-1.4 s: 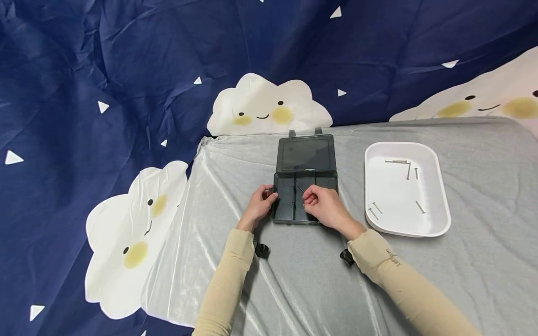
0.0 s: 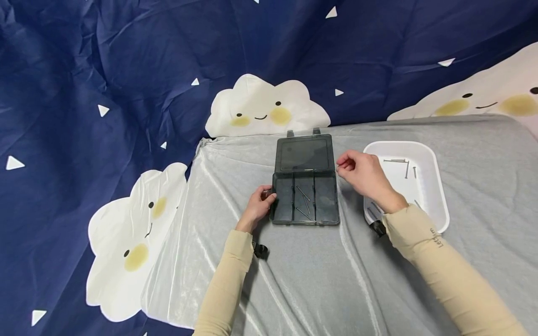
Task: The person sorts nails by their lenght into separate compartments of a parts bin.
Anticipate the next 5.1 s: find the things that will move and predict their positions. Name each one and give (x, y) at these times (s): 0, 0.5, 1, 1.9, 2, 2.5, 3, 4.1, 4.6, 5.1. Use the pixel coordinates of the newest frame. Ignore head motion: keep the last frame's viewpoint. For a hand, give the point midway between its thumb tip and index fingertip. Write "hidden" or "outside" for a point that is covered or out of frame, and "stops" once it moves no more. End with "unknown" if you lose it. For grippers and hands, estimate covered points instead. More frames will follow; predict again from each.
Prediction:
long metal nail: (407, 170) hidden hidden hidden hidden hidden (398, 173) (393, 173) stops
long metal nail: (394, 161) (394, 161) (394, 161) (394, 161) (394, 161) (391, 162) (384, 165) (380, 174) stops
right hand: (345, 167) (374, 159) (398, 156) (413, 171) (413, 171) (413, 172) (410, 178) (404, 182) stops

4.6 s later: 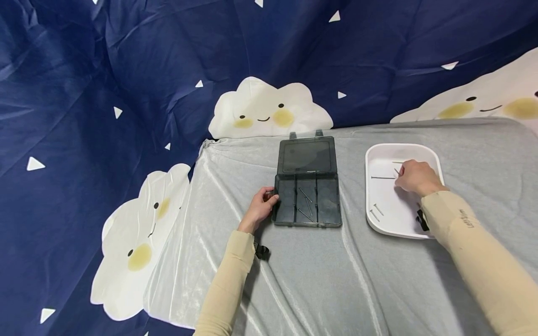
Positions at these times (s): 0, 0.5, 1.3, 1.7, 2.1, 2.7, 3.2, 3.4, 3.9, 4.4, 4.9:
long metal nail: (397, 172) (397, 173) (393, 168) (389, 166) (382, 163) (372, 162) (357, 163) (350, 164) (337, 169) (324, 177) (315, 188)
right hand: (407, 181) (406, 181) (402, 176) (398, 174) (391, 171) (383, 171) (368, 171) (362, 172) (349, 176) (337, 184) (326, 193)

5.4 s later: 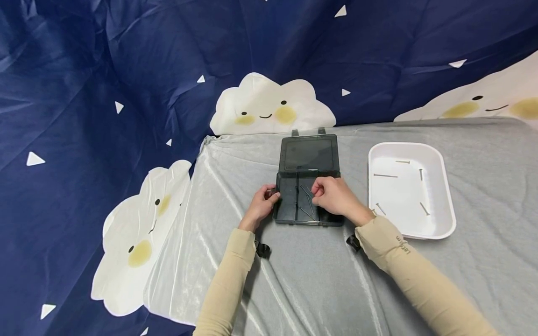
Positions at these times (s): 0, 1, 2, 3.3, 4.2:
right hand: (321, 197) (318, 202) (372, 159) (386, 177) (386, 186)

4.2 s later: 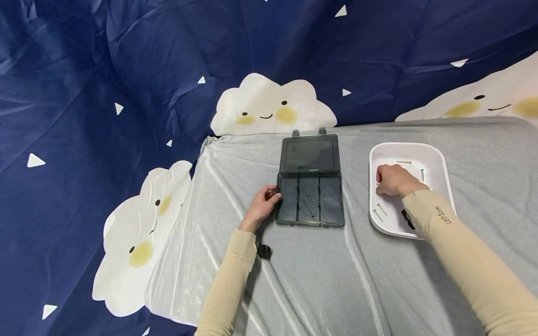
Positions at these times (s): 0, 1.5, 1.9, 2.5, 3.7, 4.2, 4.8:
long metal nail: (380, 181) (380, 183) (381, 180) (385, 170) (378, 152) (370, 149) (350, 155)
right hand: (387, 187) (386, 185) (387, 183) (390, 174) (384, 152) (376, 150) (356, 155)

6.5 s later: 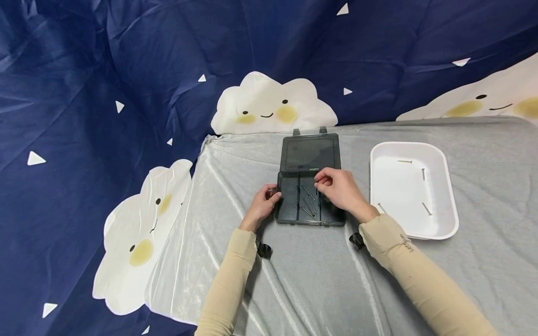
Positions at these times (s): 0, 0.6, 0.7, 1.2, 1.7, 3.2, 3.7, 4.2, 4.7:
right hand: (322, 183) (321, 186) (321, 186) (327, 180) (345, 172) (429, 205) (428, 208) (420, 212) (415, 210)

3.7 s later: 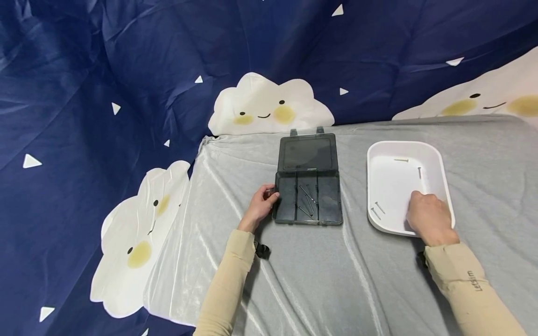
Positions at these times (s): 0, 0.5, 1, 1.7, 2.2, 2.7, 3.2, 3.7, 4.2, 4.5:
medium metal nail: hidden hidden hidden (395, 196) (389, 190) (369, 193) (348, 199) (337, 207) (333, 212) (333, 213)
right hand: (424, 206) (417, 210) (411, 208) (404, 199) (396, 193) (375, 193) (355, 201) (344, 208) (341, 213) (341, 213)

